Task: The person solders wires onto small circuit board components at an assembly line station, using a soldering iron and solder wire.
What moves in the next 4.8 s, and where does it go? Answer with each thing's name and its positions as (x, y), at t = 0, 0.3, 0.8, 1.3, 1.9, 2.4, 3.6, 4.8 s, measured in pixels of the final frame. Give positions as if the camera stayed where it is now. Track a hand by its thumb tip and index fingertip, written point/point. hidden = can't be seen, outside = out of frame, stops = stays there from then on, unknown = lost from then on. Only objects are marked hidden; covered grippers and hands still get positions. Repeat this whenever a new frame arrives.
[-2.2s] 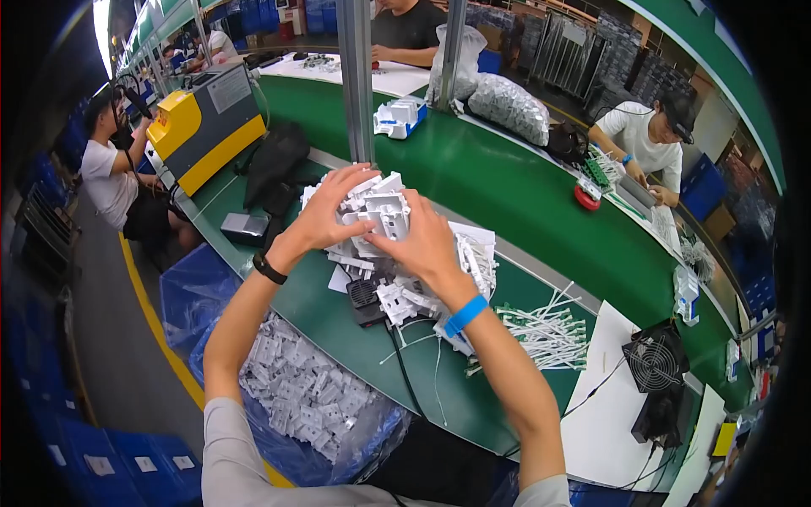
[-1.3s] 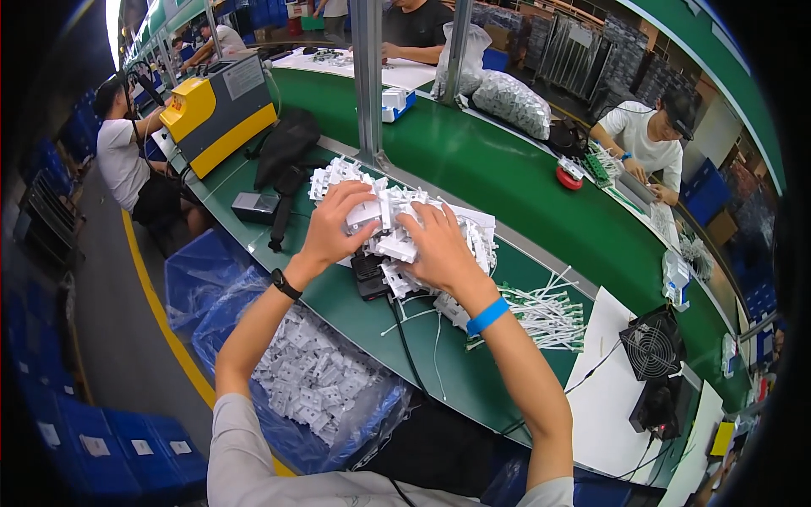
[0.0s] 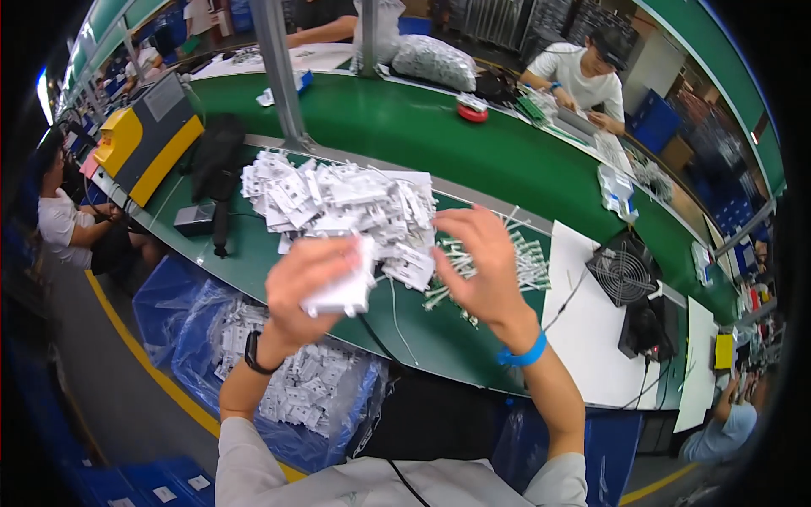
white plastic housing: (342, 281) (434, 348) (433, 359) (467, 326) (480, 345) (499, 360) (566, 322) (577, 346)
small green circuit board with white wire: hidden hidden (474, 285) (550, 238) (506, 316) (522, 316) (581, 314) (585, 343)
black soldering iron: (649, 345) (649, 345) (649, 345) (649, 345) (649, 345) (649, 345) (649, 345) (640, 360)
left hand: (356, 288)/(356, 255) (419, 358)/(432, 346) (396, 336)/(433, 325) (479, 341)/(457, 283) (494, 366)/(487, 321) (506, 385)/(517, 332) (578, 318)/(569, 314) (569, 357)/(581, 333)
right hand: (436, 249)/(438, 221) (488, 286)/(488, 280) (470, 286)/(481, 278) (545, 246)/(558, 240) (509, 317)/(508, 320) (516, 329)/(511, 319) (557, 357)/(563, 345) (651, 354)/(647, 354)

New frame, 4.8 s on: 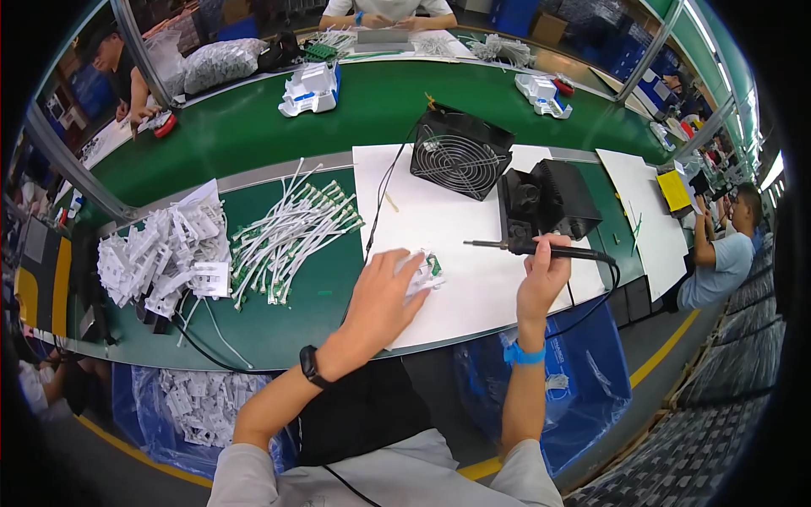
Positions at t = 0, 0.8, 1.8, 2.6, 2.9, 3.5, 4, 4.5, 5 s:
white plastic housing: (423, 273) (421, 271) (419, 264) (418, 263) (419, 262) (426, 252) (430, 255) stops
small green circuit board with white wire: (433, 265) (435, 267) (433, 263) (431, 264) (433, 262) (434, 244) (434, 243) stops
black soldering iron: (539, 248) (506, 253) (508, 259) (494, 260) (498, 260) (519, 243) (525, 236) (506, 238) (496, 242)
left hand: (420, 290)/(420, 256) (411, 298)/(429, 273) (399, 288)/(424, 268) (395, 283)/(422, 264) (398, 283)/(426, 261) (420, 275)/(416, 249) (421, 271)/(419, 265) (427, 285)/(428, 261) (437, 291)/(429, 264)
right hand: (542, 238)/(536, 240) (506, 239)/(506, 247) (514, 241)/(511, 248) (494, 246)/(495, 253) (499, 244)/(499, 251) (530, 236)/(523, 233) (535, 230)/(527, 226) (512, 232)/(513, 233) (495, 240)/(505, 237)

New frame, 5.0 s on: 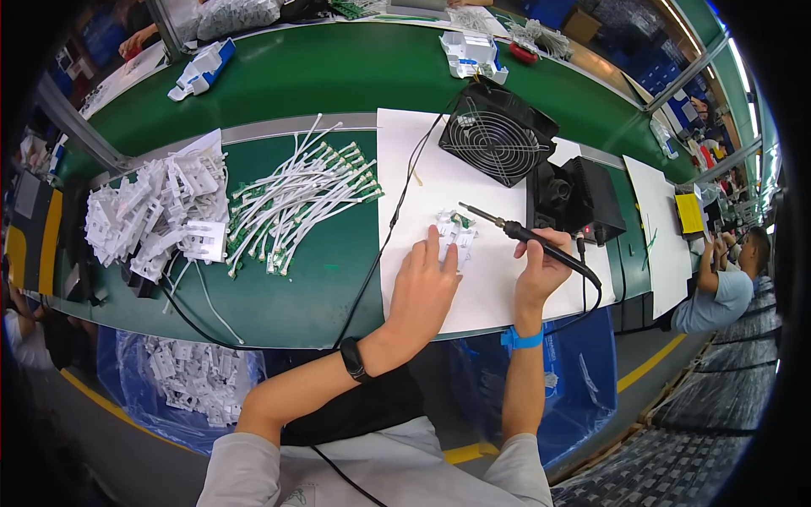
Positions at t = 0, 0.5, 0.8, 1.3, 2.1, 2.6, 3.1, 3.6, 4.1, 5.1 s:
white plastic housing: (454, 240) (454, 240) (454, 240) (456, 239) (455, 238) (457, 239) (457, 242) (460, 241) (482, 266) (355, 61)
small green circuit board with white wire: (463, 221) (462, 221) (461, 221) (463, 220) (462, 220) (465, 225) (466, 226) (468, 225) (496, 247) (365, 57)
black soldering iron: (525, 236) (530, 246) (523, 247) (521, 246) (520, 252) (538, 255) (532, 252) (551, 260) (601, 226) (575, 219)
left hand: (454, 278)/(449, 248) (457, 280)/(457, 246) (454, 275)/(454, 248) (456, 277)/(457, 248) (460, 278)/(458, 247) (457, 278)/(455, 249) (457, 278)/(454, 251) (464, 280)/(459, 250) (483, 297)/(478, 270) (368, 93)/(360, 76)
right hand: (526, 234)/(535, 232) (539, 233)/(541, 245) (526, 233)/(531, 247) (522, 231)/(528, 245) (520, 240)/(529, 250) (548, 245)/(548, 254) (538, 236)/(541, 251) (561, 247)/(560, 259) (608, 214)/(608, 225) (544, 217)/(557, 212)

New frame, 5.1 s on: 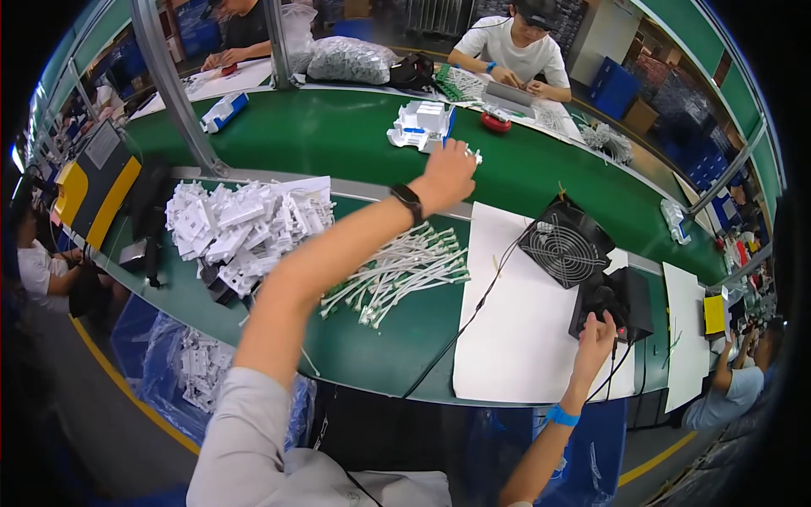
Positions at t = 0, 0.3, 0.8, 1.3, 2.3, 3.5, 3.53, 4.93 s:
white plastic housing: (469, 156) (374, 199) stops
small green circuit board with white wire: (478, 155) (382, 188) stops
white plastic housing: hidden hidden (306, 251) (313, 235) (388, 218) (419, 257) (420, 258) (444, 338)
small green circuit board with white wire: hidden hidden (343, 247) (379, 225) (444, 231) (450, 284) (450, 285) (468, 327)
left hand: (469, 184)/(464, 167) (318, 190)/(308, 175) (301, 290)/(309, 259) (313, 284)/(318, 253) (387, 226)/(388, 202) (427, 267)/(407, 236) (427, 267)/(407, 236) (442, 333)/(445, 305)
right hand: (591, 315)/(601, 311) (484, 347)/(490, 343) (349, 274)/(343, 265) (367, 226)/(368, 213) (446, 238)/(443, 233) (450, 290)/(446, 297) (450, 290)/(446, 298) (477, 325)/(470, 313)

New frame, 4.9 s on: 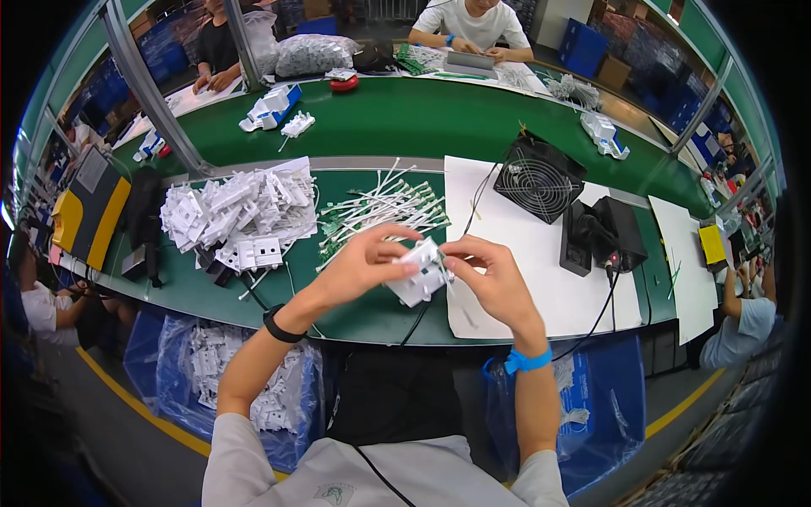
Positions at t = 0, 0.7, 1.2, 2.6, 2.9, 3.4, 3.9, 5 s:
black soldering iron: (606, 251) (606, 251) (606, 251) (575, 276) (563, 276) (563, 275) (570, 282) (560, 284)
white plastic housing: (419, 271) (451, 245) (480, 263) (506, 277) (505, 277) (505, 276) (501, 272) (495, 269)
small green circuit board with white wire: (442, 259) (462, 226) (492, 246) (516, 270) (515, 270) stops
left hand: (415, 264)/(417, 242) (458, 230)/(455, 231) (491, 248)/(478, 237) (482, 292)/(509, 273) (480, 291)/(509, 272) (485, 294)/(511, 272) (486, 297)/(507, 273) (474, 287)/(495, 270)
right hand: (450, 255)/(443, 246) (474, 254)/(477, 253) (537, 273)/(543, 270) (586, 265)/(585, 267) (569, 264)/(573, 268) (571, 265)/(572, 269) (579, 270)/(579, 274) (562, 274)/(568, 275)

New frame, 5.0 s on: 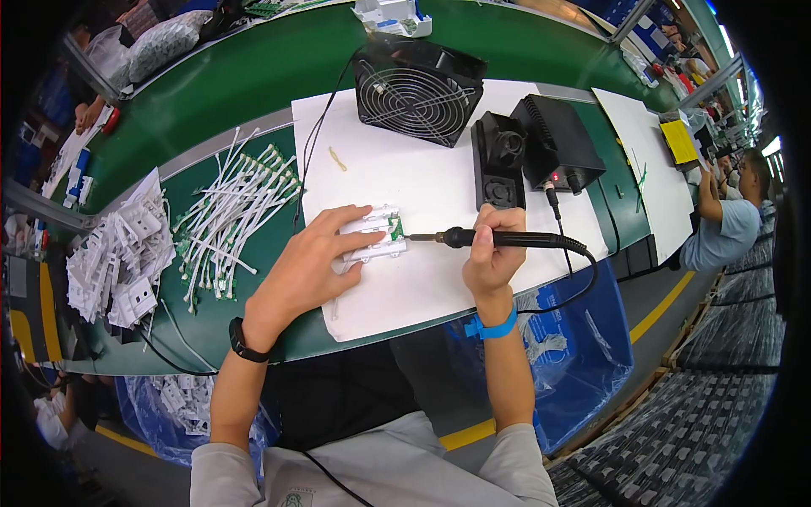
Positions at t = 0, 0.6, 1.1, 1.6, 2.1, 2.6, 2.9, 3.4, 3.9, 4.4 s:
black soldering iron: (474, 237) (475, 238) (478, 216) (450, 232) (442, 229) (448, 228) (454, 231) (477, 236) (469, 224) (469, 226)
white plastic housing: (378, 233) (378, 233) (396, 229) stops
small green circuit board with white wire: (397, 228) (397, 227) (401, 210) stops
left hand: (355, 265)/(378, 236) (358, 265)/(380, 235) (396, 270)/(397, 227) (405, 265)/(395, 231) (402, 265)/(393, 232) (404, 264)/(396, 231) (405, 264)/(394, 231) (405, 265)/(394, 232) (401, 267)/(393, 234) (398, 268)/(392, 234)
right hand: (472, 224)/(483, 223) (478, 225)/(487, 224) (483, 213)/(488, 207) (457, 215)/(466, 220) (447, 213)/(456, 218) (453, 214)/(461, 218) (465, 218)/(469, 220) (499, 225)/(497, 227) (490, 211)/(483, 215) (488, 211)/(486, 219)

